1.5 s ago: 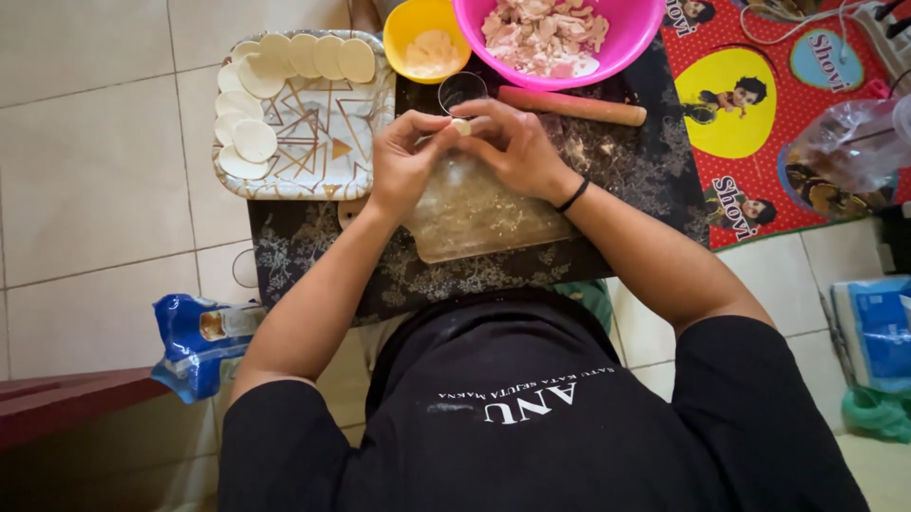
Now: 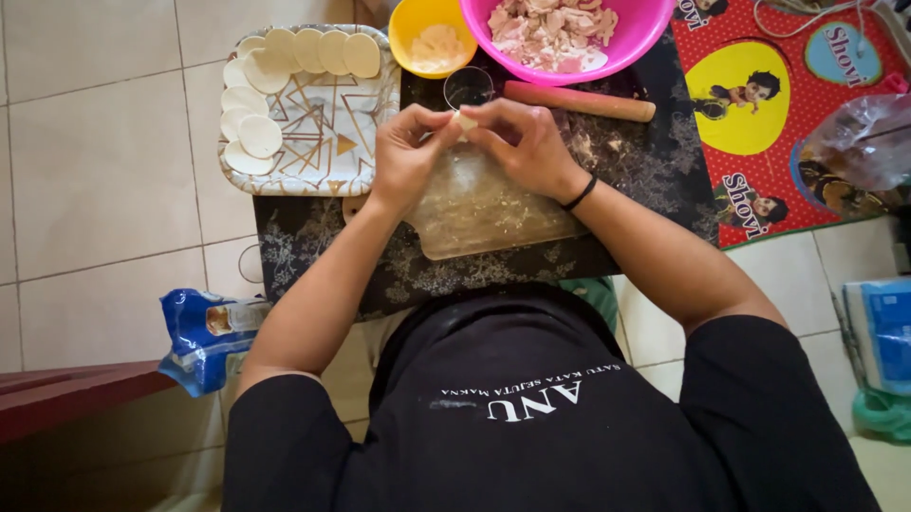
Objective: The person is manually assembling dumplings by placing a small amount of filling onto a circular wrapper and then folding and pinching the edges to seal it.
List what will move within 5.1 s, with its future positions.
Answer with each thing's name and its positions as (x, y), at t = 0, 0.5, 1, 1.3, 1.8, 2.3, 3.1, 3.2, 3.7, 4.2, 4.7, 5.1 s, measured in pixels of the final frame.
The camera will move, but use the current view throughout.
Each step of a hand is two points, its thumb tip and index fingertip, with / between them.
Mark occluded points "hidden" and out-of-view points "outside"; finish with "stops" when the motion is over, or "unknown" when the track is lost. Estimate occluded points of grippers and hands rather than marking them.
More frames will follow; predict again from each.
left hand: (461, 126)/(452, 119) (471, 135)/(465, 114) (467, 136)/(464, 126) (467, 126)/(465, 116) (471, 140)/(467, 129) (477, 140)/(468, 122) (472, 138)/(467, 127) (473, 133)/(468, 122) (469, 136)/(465, 126) (468, 129)/(465, 117) (464, 125)/(459, 102) (467, 129)/(461, 107)
right hand: (466, 132)/(463, 114) (468, 136)/(467, 116) (472, 138)/(465, 128) (458, 149)/(455, 103) (471, 150)/(457, 105) (467, 143)/(465, 101) (466, 148)/(460, 109) (465, 143)/(465, 104) (466, 149)/(463, 112) (462, 148)/(460, 106) (473, 134)/(470, 101) (470, 134)/(468, 113)

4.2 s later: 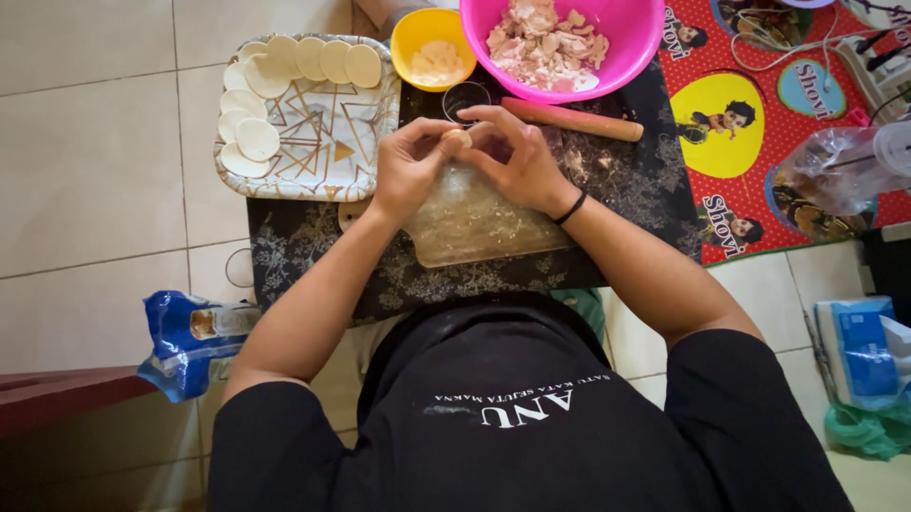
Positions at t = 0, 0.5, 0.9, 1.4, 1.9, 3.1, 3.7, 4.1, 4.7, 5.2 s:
right hand: (458, 155)/(458, 114) (469, 142)/(467, 110) (465, 142)/(465, 121) (463, 146)/(466, 118) (461, 150)/(461, 117) (462, 167)/(450, 115) (458, 152)/(462, 106) (466, 143)/(466, 119) (466, 141)/(469, 112) (474, 138)/(474, 121)

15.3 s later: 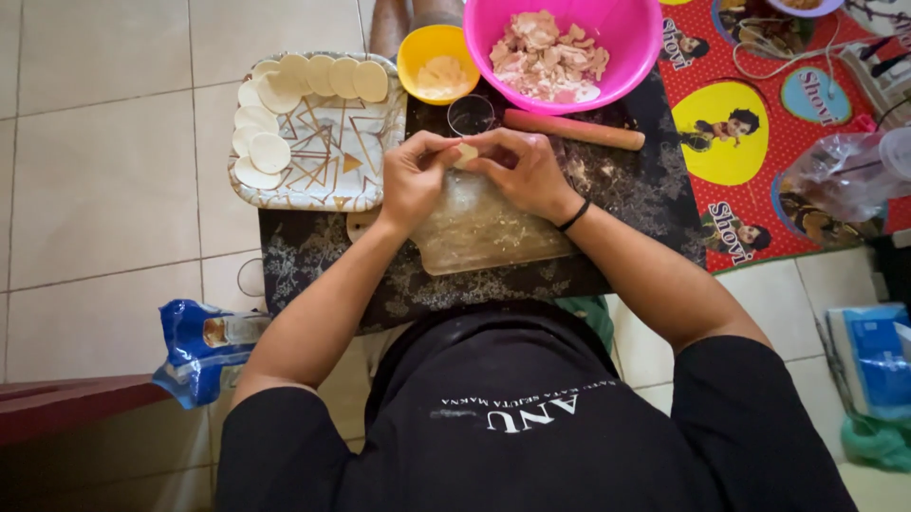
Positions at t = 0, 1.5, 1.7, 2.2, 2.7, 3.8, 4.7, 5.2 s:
right hand: (464, 168)/(464, 141) (466, 166)/(466, 133) (471, 154)/(470, 133) (470, 158)/(472, 130) (465, 165)/(466, 131) (467, 168)/(470, 123) stops

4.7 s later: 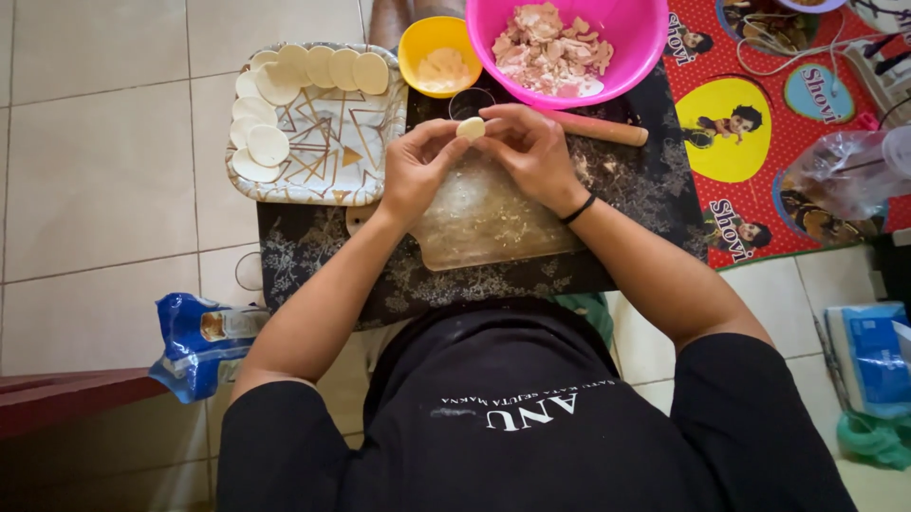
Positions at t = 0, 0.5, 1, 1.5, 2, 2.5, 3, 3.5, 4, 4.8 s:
left hand: (472, 140)/(466, 121) (469, 139)/(462, 125) (469, 134)/(465, 121) (472, 138)/(468, 133) (469, 139)/(468, 136) (470, 142)/(470, 140) (476, 143)/(469, 112) (468, 132)/(465, 121) (470, 142)/(467, 119) (470, 139)/(464, 128)
right hand: (475, 143)/(480, 112) (475, 145)/(479, 108) (471, 146)/(472, 120) (477, 141)/(474, 138) (476, 147)/(474, 138) (475, 147)/(473, 142) (473, 153)/(473, 148) (473, 150)/(470, 143) (480, 144)/(477, 140) (471, 142)/(472, 123)

